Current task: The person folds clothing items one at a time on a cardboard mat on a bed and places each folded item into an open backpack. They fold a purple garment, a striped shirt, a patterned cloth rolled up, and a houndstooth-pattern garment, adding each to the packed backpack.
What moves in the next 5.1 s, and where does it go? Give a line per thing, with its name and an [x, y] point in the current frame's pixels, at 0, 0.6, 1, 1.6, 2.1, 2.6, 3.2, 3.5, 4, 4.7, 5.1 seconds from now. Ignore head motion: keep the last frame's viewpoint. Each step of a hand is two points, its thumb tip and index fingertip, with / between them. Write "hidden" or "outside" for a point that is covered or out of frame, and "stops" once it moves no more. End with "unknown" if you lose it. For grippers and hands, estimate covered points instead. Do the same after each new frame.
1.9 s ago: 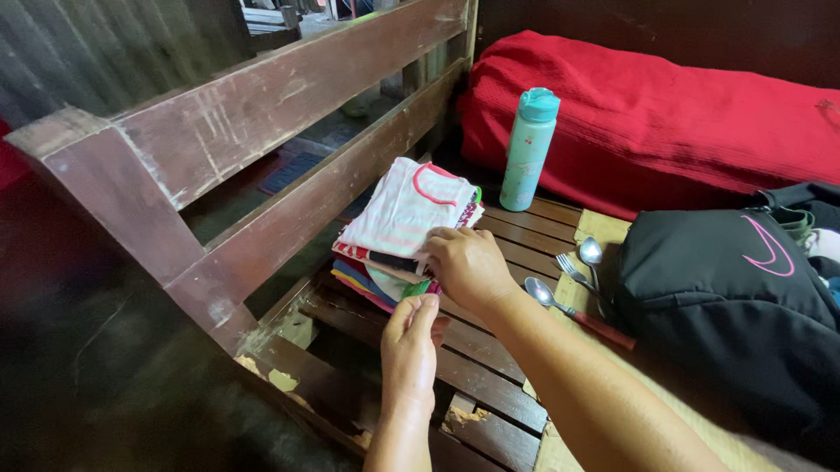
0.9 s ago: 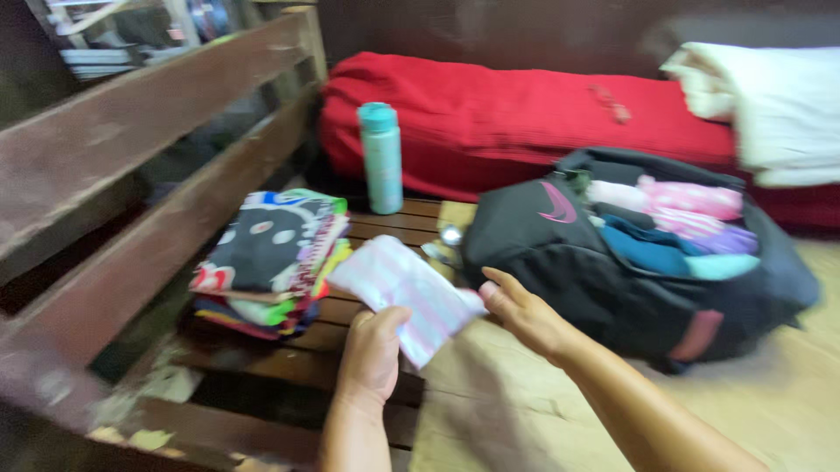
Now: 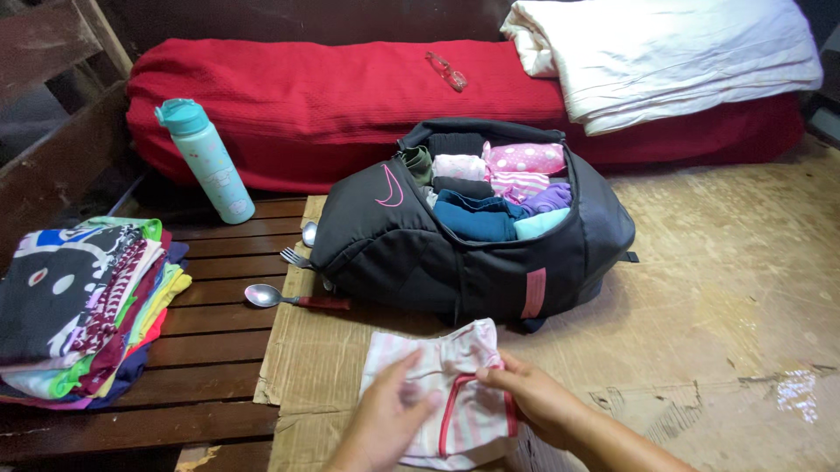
pink and white striped shirt: [440, 393] [419, 381] [425, 390] [432, 378] [462, 402] [473, 398] [469, 397] [469, 396] [469, 398] [464, 403] [461, 413]
left hand: [439, 398]/[420, 349] [423, 356]/[437, 372] [425, 366]/[436, 378] [323, 337]/[340, 333] [332, 364]/[324, 342] [368, 381]/[374, 356] [369, 365]/[373, 355] [371, 370]/[374, 357] [361, 367]/[370, 338] [343, 364]/[350, 365] [339, 400]/[342, 396]
right hand: [480, 373]/[464, 361] [445, 384]/[436, 357] [455, 388]/[440, 354] [537, 346]/[520, 341] [583, 366]/[576, 351] [557, 342]/[552, 319] [551, 336]/[542, 321] [555, 339]/[548, 331] [560, 344]/[557, 331] [583, 368]/[580, 360] [590, 405]/[579, 401]

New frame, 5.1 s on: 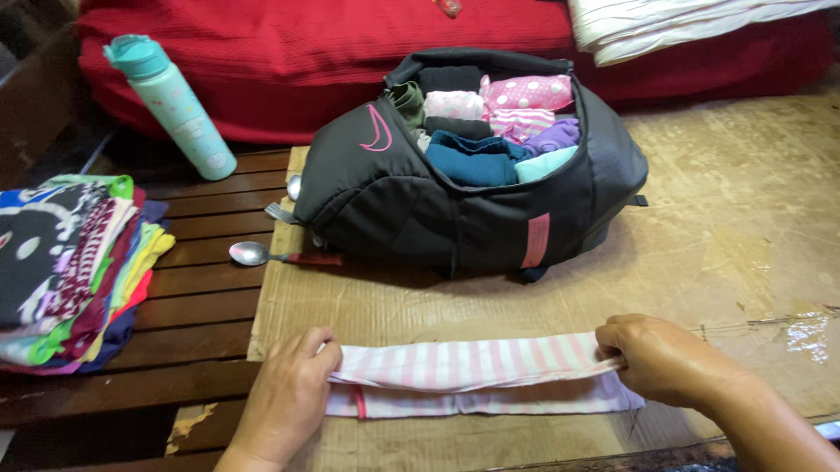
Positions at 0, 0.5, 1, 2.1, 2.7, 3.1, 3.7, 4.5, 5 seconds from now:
pink and white striped shirt: [472, 375] [460, 388] [457, 386] [451, 373] [443, 335] [469, 329] [474, 323] [479, 324] [466, 332]
left hand: [328, 366]/[332, 362] [310, 415]/[325, 398] [431, 437]/[421, 354] [309, 388]/[296, 377] [329, 349]/[302, 312] [333, 339]/[327, 315] [351, 327]/[348, 314] [362, 330]/[344, 335] [364, 312]/[360, 309]
right hand: [620, 360]/[606, 356] [620, 393]/[600, 384] [494, 412]/[483, 340] [594, 349]/[598, 336] [559, 298]/[565, 254] [496, 332]/[487, 281] [487, 333]/[471, 295] [492, 339]/[476, 302] [483, 365]/[466, 325]

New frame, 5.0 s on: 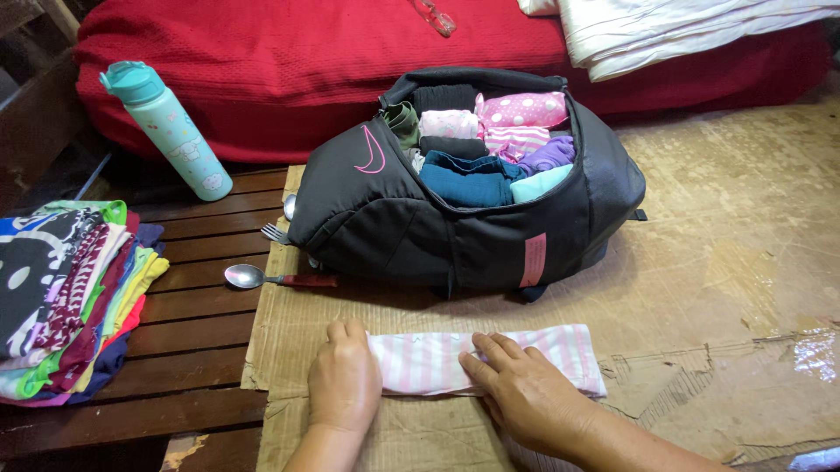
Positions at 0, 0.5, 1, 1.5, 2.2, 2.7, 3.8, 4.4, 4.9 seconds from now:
pink and white striped shirt: [466, 361] [456, 362] [452, 365] [456, 365] [451, 368] [428, 377] [434, 380] [425, 383] [435, 382]
left hand: [361, 341]/[356, 338] [359, 353]/[334, 358] [357, 358]/[340, 354] [413, 370]/[404, 356] [405, 369]/[370, 349] [375, 366]/[360, 340] [409, 374]/[381, 360] [408, 378]/[392, 353] [440, 398]/[428, 373]
right hand: [485, 396]/[467, 354] [482, 398]/[466, 355] [485, 412]/[464, 353] [490, 431]/[477, 358] [490, 433]/[475, 359] [489, 457]/[464, 388] [488, 462]/[460, 390] outside/[435, 419] outside/[443, 418]

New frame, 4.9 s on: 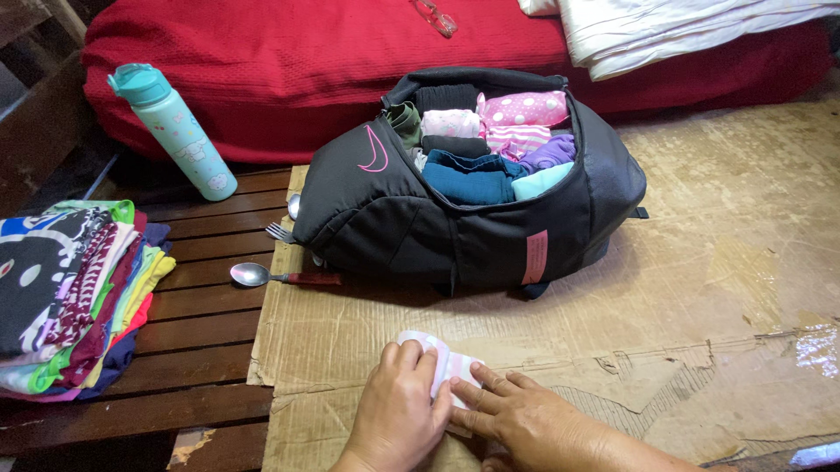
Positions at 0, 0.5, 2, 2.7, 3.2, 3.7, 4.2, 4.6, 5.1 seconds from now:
pink and white striped shirt: [440, 371] [432, 374] [461, 412] [495, 337] [554, 238] [569, 176] [542, 139] [532, 116] [545, 91]
left hand: [444, 386]/[433, 362] [432, 380]/[396, 348] [470, 459]/[449, 379] [512, 378]/[479, 308] [595, 241]/[563, 198] [606, 151]/[590, 129] [566, 108]/[544, 91] [561, 80]/[518, 74] [582, 37]/[532, 9]
right hand: [494, 471]/[448, 406] [499, 471]/[447, 416] [500, 401]/[466, 363] [517, 343]/[508, 332] [606, 217]/[585, 215] [639, 153]/[605, 171] [623, 125]/[621, 118] [602, 115]/[621, 99] [607, 102]/[619, 101]

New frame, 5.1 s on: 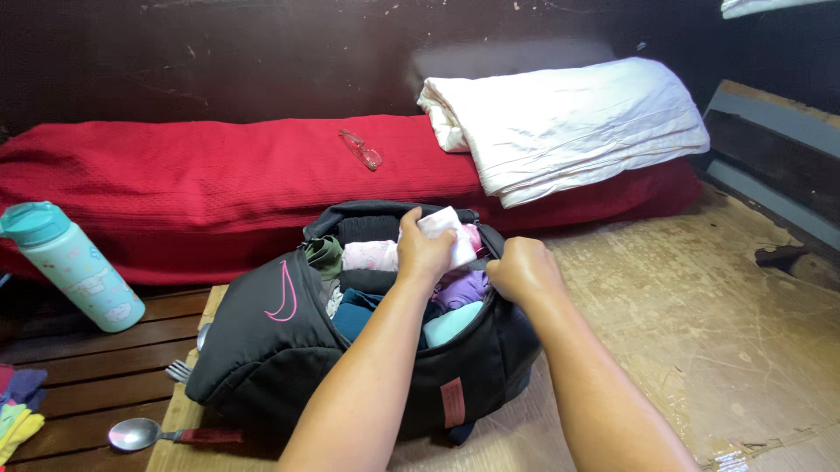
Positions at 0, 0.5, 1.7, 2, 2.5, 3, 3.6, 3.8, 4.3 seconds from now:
pink and white striped shirt: [448, 237] [470, 242] [486, 244] [477, 247] [470, 229] [468, 251] stops
left hand: [459, 218]/[414, 189] [489, 227]/[448, 224] [493, 249]/[477, 223] [484, 256]/[483, 235] [481, 236]/[479, 233] [466, 302]/[458, 289] outside outside outside
right hand: [494, 265]/[507, 261] [504, 262]/[511, 260] [490, 254]/[504, 259] [480, 259]/[501, 251] [475, 252]/[475, 252] [472, 302]/[470, 290] [431, 470]/[438, 393] outside/[441, 414] outside/[425, 435]

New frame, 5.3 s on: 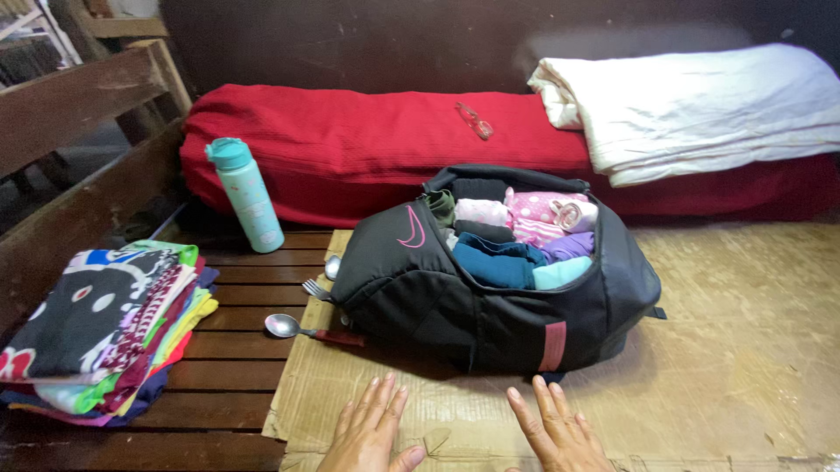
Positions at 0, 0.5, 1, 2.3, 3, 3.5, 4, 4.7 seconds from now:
black cartoon-print cloth: [79, 312] [79, 312] [79, 312] outside [362, 448] outside [476, 463] [449, 457]
left hand: [420, 450]/[398, 389] [414, 444]/[391, 386] [368, 406]/[343, 351] [38, 381]/outside [248, 436]/[255, 382] outside [459, 450]/outside [325, 407]/[331, 419]
right hand: [507, 469]/[511, 390] outside/[514, 386] [498, 469]/[506, 382] outside/[333, 432] outside/[398, 458] [499, 464]/[474, 466] [500, 469]/[486, 438] [607, 441]/[601, 413]

